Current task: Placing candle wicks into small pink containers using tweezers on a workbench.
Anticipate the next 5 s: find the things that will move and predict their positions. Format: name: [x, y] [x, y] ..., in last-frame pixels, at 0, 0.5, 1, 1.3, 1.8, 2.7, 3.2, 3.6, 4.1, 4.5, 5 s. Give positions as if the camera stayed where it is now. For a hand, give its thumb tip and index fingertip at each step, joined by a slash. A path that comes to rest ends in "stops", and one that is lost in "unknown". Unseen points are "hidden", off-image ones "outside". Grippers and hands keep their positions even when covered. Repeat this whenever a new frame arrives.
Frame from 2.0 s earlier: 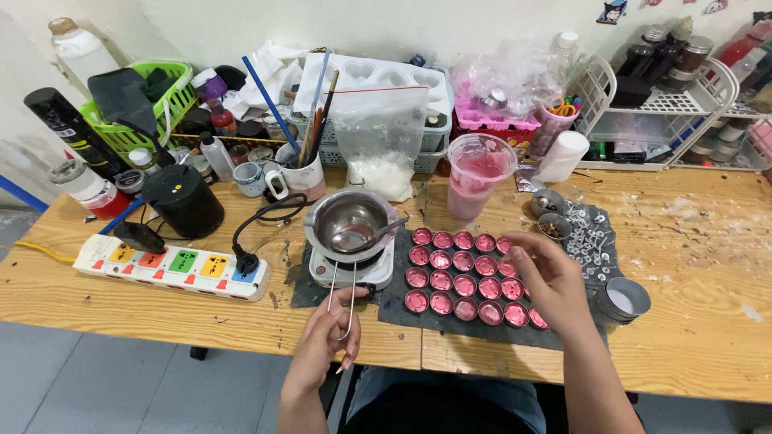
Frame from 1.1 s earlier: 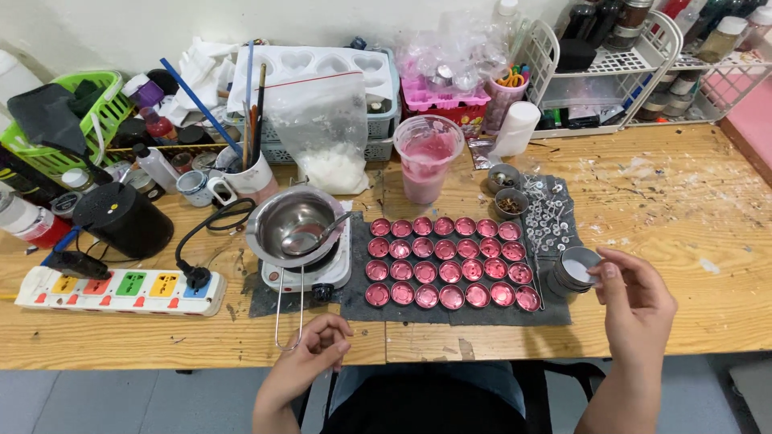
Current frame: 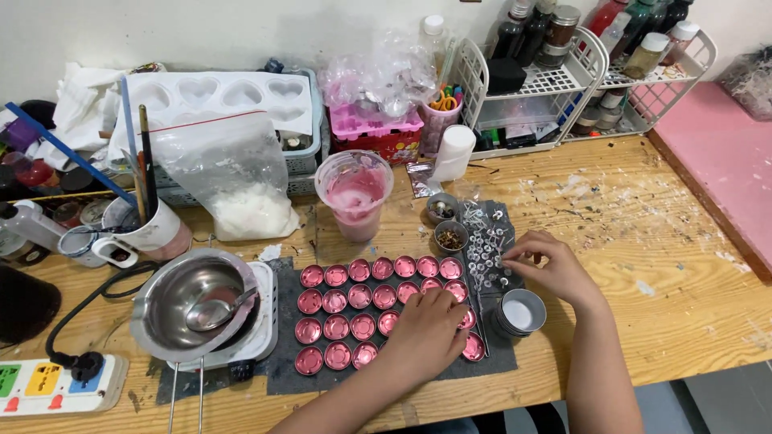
candle wick with metal tab: hidden hidden hidden hidden [500, 257] [361, 321] [355, 322] [359, 322] [360, 321] hidden hidden
left hand: [463, 336]/[461, 313] [492, 324]/[485, 303] [492, 326]/[482, 309] [492, 325]/[482, 309] [450, 313]/[454, 288] [358, 336]/[353, 323] [355, 335]/[350, 322] [355, 335]/[352, 323] [361, 337]/[356, 320] [357, 333]/[356, 327] [370, 338]/[369, 331]
right hand: [508, 264]/[508, 257] [504, 283]/[498, 273] [501, 285]/[497, 276] [499, 283]/[497, 273] [509, 269]/[506, 260] [372, 334]/[366, 321] [361, 338]/[359, 325] [365, 337]/[360, 323] [373, 335]/[368, 319] [451, 309]/[456, 296] [495, 346]/[506, 344]

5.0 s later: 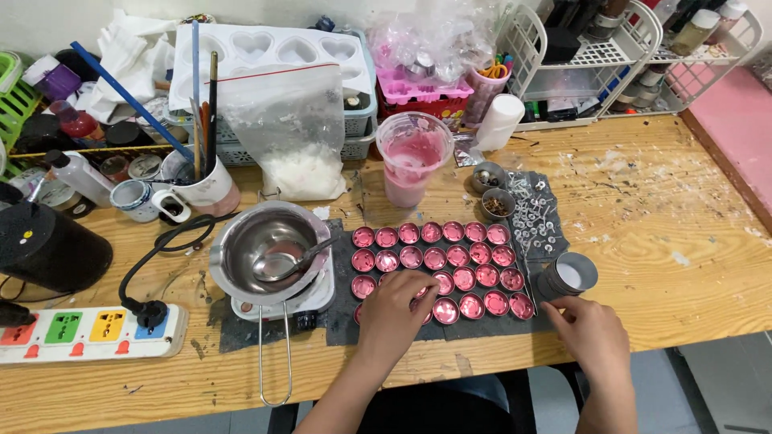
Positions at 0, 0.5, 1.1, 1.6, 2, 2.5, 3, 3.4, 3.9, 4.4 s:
metal tweezers: [527, 281] [527, 281] [527, 281] [526, 267] [529, 263] [540, 254] [554, 243] [528, 212] [514, 206] [495, 237]
candle wick with metal tab: hidden hidden hidden hidden hidden hidden hidden hidden [446, 245] [433, 232]
left hand: [437, 291]/[434, 285] [468, 295]/[464, 288] [482, 298]/[479, 292] [515, 264]/[512, 261] [519, 259]/[516, 256] [518, 255]/[519, 250] [529, 228]/[532, 223] [499, 201]/[503, 196] [445, 253]/[442, 244] [433, 241]/[433, 236]
right hand: [543, 307]/[551, 306] [532, 287]/[541, 293] [535, 284]/[545, 290] [538, 281]/[539, 282] [536, 280]/[535, 276] [553, 255]/[551, 248] [549, 249]/[565, 242] [511, 221]/[518, 205] [519, 218]/[514, 197] [520, 241]/[493, 219]

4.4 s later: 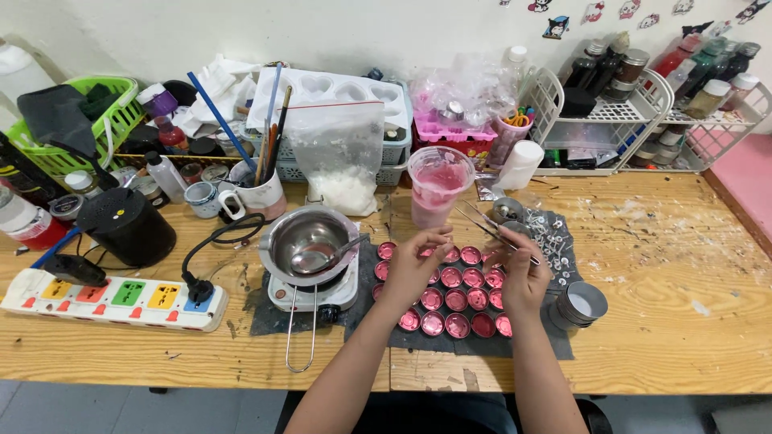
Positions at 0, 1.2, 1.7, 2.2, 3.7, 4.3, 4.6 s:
metal tweezers: [501, 235] [481, 246] [466, 247] [451, 245] [465, 244] [471, 241] [470, 235]
candle wick with metal tab: [450, 240] [441, 228] [441, 232] [441, 236] hidden hidden [431, 240]
left hand: [449, 247]/[450, 244] [433, 233]/[435, 227] [417, 231]/[418, 246] [439, 241]/[411, 251] [398, 230]/[390, 230] [402, 247]/[393, 248] [428, 253]/[432, 252]
right hand: [526, 249]/[503, 231] [472, 251]/[475, 236] [466, 259]/[460, 247] [457, 269]/[445, 251] [467, 256]/[470, 237] [472, 251]/[468, 236] [493, 240]/[482, 231]

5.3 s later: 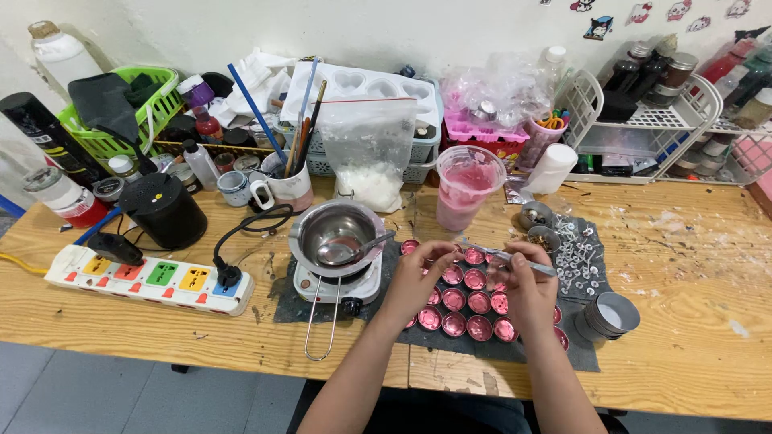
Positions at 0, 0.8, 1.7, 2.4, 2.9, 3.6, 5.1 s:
metal tweezers: [509, 257] [497, 280] [484, 281] [435, 249] [434, 249] [437, 249] [676, 256]
candle wick with metal tab: [462, 242] [456, 254] [443, 256] [412, 245] stops
left hand: [454, 256]/[456, 250] [451, 258]/[450, 252] [444, 268]/[433, 247] [468, 313]/[439, 275] [469, 303]/[430, 262] [469, 298]/[429, 261] [537, 282]/[535, 268]
right hand: [517, 256]/[511, 253] [495, 280]/[510, 273] [476, 279]/[484, 274] [437, 255]/[425, 248] [436, 254]/[424, 247] [437, 254]/[427, 248] [670, 252]/[670, 244]

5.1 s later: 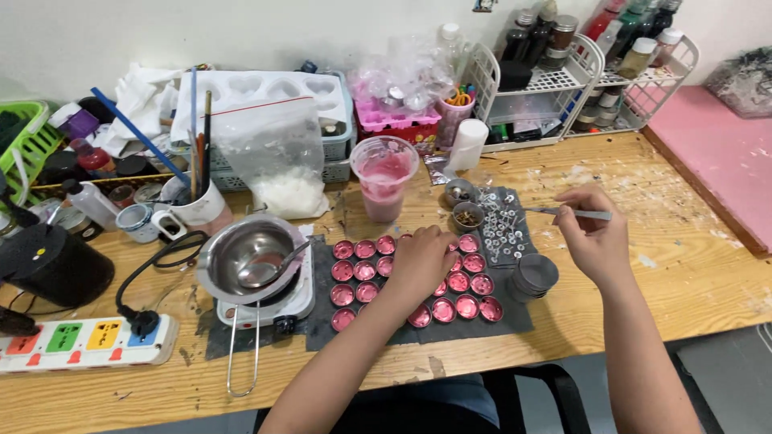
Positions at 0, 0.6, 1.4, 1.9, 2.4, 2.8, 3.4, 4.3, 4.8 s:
metal tweezers: [567, 212] [552, 227] [520, 224] [514, 225] [518, 241] [468, 254] [438, 255] stops
candle wick with metal tab: hidden hidden hidden [496, 239] [440, 247] [405, 254] [391, 252] stops
left hand: [456, 257]/[453, 245] [490, 258]/[483, 252] [491, 259]/[489, 255] [494, 251]/[487, 249] [436, 258]/[434, 249] [393, 259]/[405, 258] [384, 256]/[387, 271] [385, 253]/[393, 247] [385, 255]/[394, 249]
right hand: [562, 209]/[561, 202] [545, 227]/[546, 223] [511, 233]/[512, 225] [510, 236]/[507, 234] [512, 243]/[513, 233] [467, 253]/[473, 244] [442, 256]/[452, 247] [440, 260]/[449, 254] [439, 260]/[447, 253]

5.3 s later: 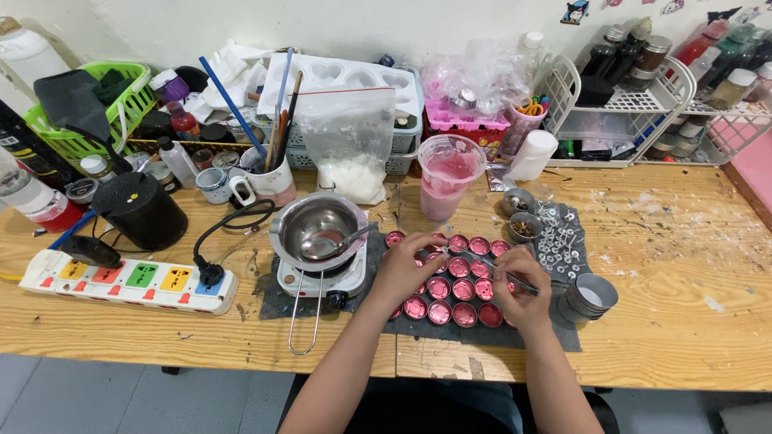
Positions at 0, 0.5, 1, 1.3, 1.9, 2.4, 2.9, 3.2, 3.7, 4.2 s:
metal tweezers: [497, 270] [492, 267] [450, 259] [441, 254] [442, 248] [436, 254] [437, 254] stops
candle wick with metal tab: [445, 247] [444, 246] [413, 244] [413, 241] [415, 240] [413, 241] [414, 242] stops
left hand: [447, 259]/[444, 243] [436, 256]/[433, 238] [412, 312]/[412, 293] [401, 323]/[386, 302] [397, 318]/[376, 300] [397, 318]/[377, 302] [397, 318]/[377, 301] [398, 318]/[377, 302] [408, 312]/[385, 287] [415, 263]/[418, 249]
right hand: [496, 271]/[504, 268] [493, 270]/[499, 267] [443, 261]/[443, 253] [438, 256]/[437, 249] stops

